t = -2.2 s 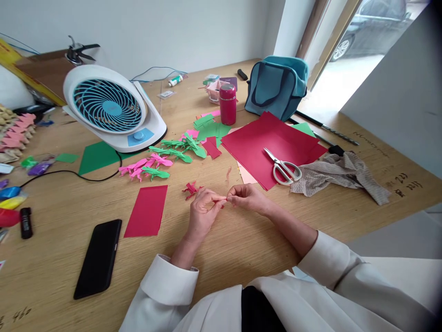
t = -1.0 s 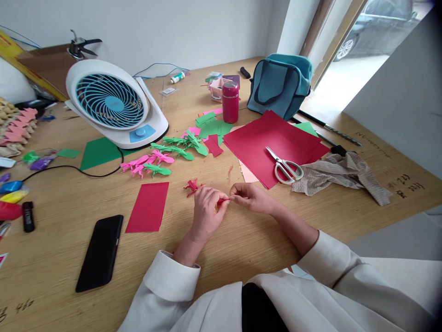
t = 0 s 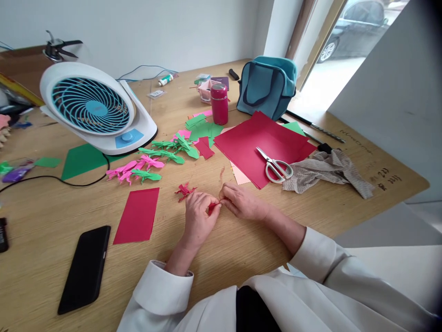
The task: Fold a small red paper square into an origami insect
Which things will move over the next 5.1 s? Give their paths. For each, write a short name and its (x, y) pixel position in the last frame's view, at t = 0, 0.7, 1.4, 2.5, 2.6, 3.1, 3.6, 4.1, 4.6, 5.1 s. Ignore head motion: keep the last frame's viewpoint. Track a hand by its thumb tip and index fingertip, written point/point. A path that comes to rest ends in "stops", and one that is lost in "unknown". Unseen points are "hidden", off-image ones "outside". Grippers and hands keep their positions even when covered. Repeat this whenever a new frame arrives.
red origami insect body piece: (212, 207) (215, 202) (216, 196) (215, 196) (216, 197) (215, 197) (215, 196) (216, 197) stops
left hand: (218, 203)/(218, 208) (216, 198)/(216, 198) (216, 196)/(215, 196) (216, 197)/(211, 197) (216, 197)/(211, 197) (217, 198)/(215, 197) (217, 197)/(212, 196) (217, 197)/(212, 197) (218, 199)/(212, 198) (219, 201)/(214, 201)
right hand: (222, 202)/(224, 204) (212, 207)/(218, 206) (217, 198)/(219, 198) (217, 197)/(219, 198) (217, 198)/(219, 199) (216, 200)/(220, 197) (217, 199)/(219, 197) (217, 198)/(220, 199) (217, 198)/(221, 199) (217, 202)/(221, 202)

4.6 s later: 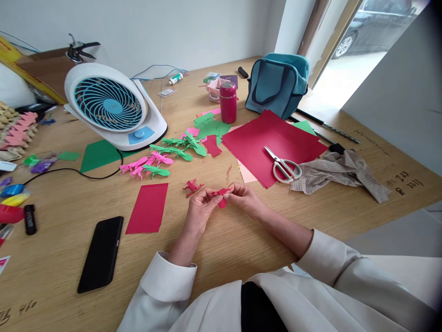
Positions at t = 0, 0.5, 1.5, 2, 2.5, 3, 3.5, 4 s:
right hand: (224, 195)/(228, 196) (224, 199)/(228, 199) (224, 196)/(226, 198) (224, 194)/(227, 196) (223, 194)/(225, 197) (220, 197)/(223, 193) (224, 198)/(221, 195) (221, 199)/(218, 195)

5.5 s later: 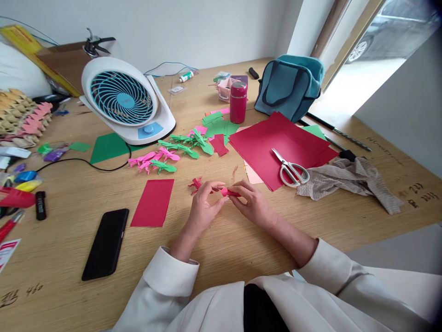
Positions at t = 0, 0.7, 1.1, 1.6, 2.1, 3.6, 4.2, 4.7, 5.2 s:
red origami insect head piece: (196, 184) (196, 184) (197, 185) (205, 185) (217, 191) (218, 192) (221, 193) stops
left hand: (227, 197)/(225, 187) (227, 197)/(227, 189) (195, 186)/(205, 180) (205, 189)/(211, 184) (220, 195)/(221, 189) (220, 195)/(222, 188) (219, 196)/(223, 191) stops

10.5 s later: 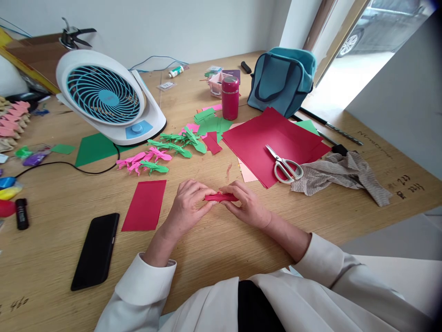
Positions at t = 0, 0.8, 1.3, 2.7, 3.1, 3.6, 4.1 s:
red origami insect body piece: (227, 197) (200, 172) (191, 164) (190, 165) (187, 162) (181, 160) (183, 163)
red origami insect head piece: (213, 197) (185, 171) (179, 162) (179, 163) (177, 160) (173, 158) (175, 162)
left hand: (214, 199)/(216, 195) (186, 173)/(187, 170) (177, 162)/(181, 159) (204, 204)/(208, 205) stops
right hand: (224, 201)/(219, 194) (224, 201)/(223, 180) (222, 205)/(217, 190) (191, 169)/(189, 159) (182, 166)/(185, 157) (176, 164)/(178, 159) (178, 167)/(180, 160)

